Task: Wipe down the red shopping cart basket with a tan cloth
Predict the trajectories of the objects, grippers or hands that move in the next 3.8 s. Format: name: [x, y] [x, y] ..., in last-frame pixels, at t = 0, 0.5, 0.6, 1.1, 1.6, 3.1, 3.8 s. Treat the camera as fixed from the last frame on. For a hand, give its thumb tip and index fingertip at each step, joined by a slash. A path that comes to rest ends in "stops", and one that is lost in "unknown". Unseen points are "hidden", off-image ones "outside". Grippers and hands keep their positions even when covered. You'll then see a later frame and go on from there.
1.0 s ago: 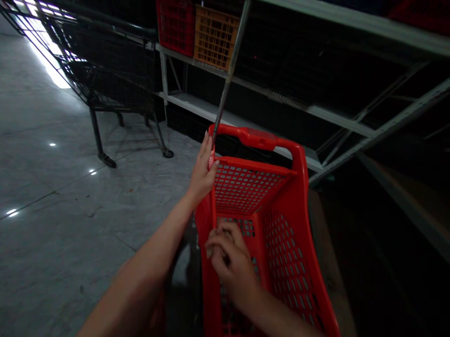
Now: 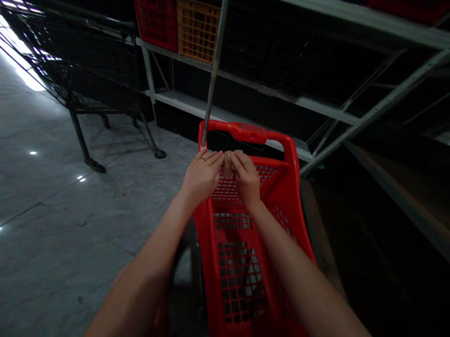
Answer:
red plastic shopping cart: [252, 223] [253, 220] [254, 220] [255, 214] [256, 211] [248, 216] [250, 223]
tan cloth: [228, 166] [236, 162] [236, 172] [237, 184] [227, 207] [222, 193] [239, 208]
left hand: [218, 169]/[227, 157] [225, 174]/[232, 157] [226, 175]/[232, 156] [224, 174]/[236, 156] [217, 175]/[237, 155] [210, 173]/[229, 157] [236, 178]/[246, 162]
right hand: [236, 169]/[227, 159] [233, 171]/[229, 164] [232, 179]/[227, 173] [238, 187]/[233, 184] [233, 208]/[229, 206] [214, 201]/[208, 199] [236, 213]/[234, 209]

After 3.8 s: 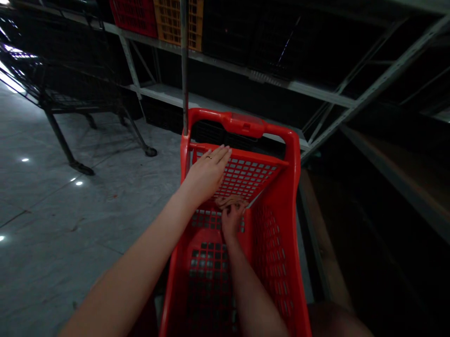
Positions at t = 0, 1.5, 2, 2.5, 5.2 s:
red plastic shopping cart: [238, 217] [244, 232] [240, 231] [233, 226] [236, 222]
tan cloth: [231, 201] [243, 219] [227, 216] hidden hidden
left hand: [221, 170]/[232, 151] [225, 181]/[244, 162] [216, 193]/[224, 203] [204, 207]/[201, 213] [202, 240]/[192, 249]
right hand: [228, 207]/[225, 203] [245, 225]/[243, 220] [219, 214]/[220, 214] [202, 210]/[201, 205] unknown

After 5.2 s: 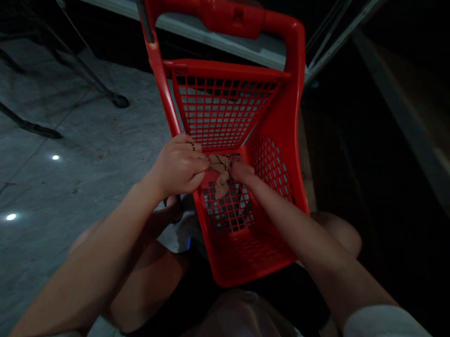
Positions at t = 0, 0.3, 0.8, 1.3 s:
tan cloth: hidden [217, 177] [228, 163] [232, 163]

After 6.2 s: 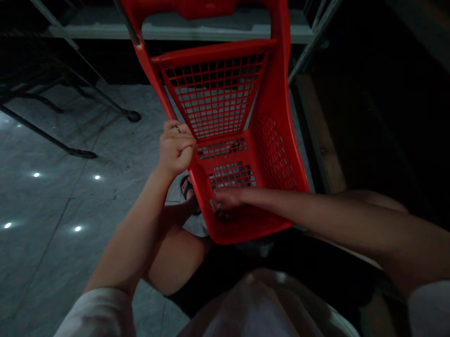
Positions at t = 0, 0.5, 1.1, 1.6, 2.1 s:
tan cloth: hidden hidden [213, 163] [245, 130] [265, 145]
left hand: [190, 144]/[186, 157] [195, 147]/[192, 158] [203, 149]/[197, 161] [206, 151]/[203, 162] [204, 150]/[203, 160]

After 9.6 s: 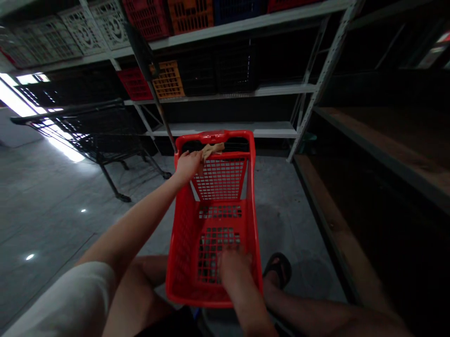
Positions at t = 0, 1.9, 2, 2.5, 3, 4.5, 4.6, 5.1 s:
red plastic shopping cart: [215, 213] [211, 211] [209, 215] [204, 220] [205, 215] [205, 201] [206, 199] [206, 193]
tan cloth: [210, 151] [261, 170] [258, 167] [252, 162] [253, 200] [232, 226] [232, 247] [246, 242]
left hand: [201, 161]/[205, 156] [250, 158]/[263, 153] [253, 156]/[264, 154] [247, 159]/[256, 156] [238, 229]/[257, 212] [234, 301]/[224, 300] [235, 299]/[227, 293] [225, 282]/[223, 274]
right hand: [225, 254]/[226, 248] [245, 185]/[250, 167] [247, 191]/[250, 169] [242, 196]/[248, 176] [256, 205]/[257, 188] [242, 233]/[236, 237] [243, 266]/[234, 267] [261, 244]/[244, 237]

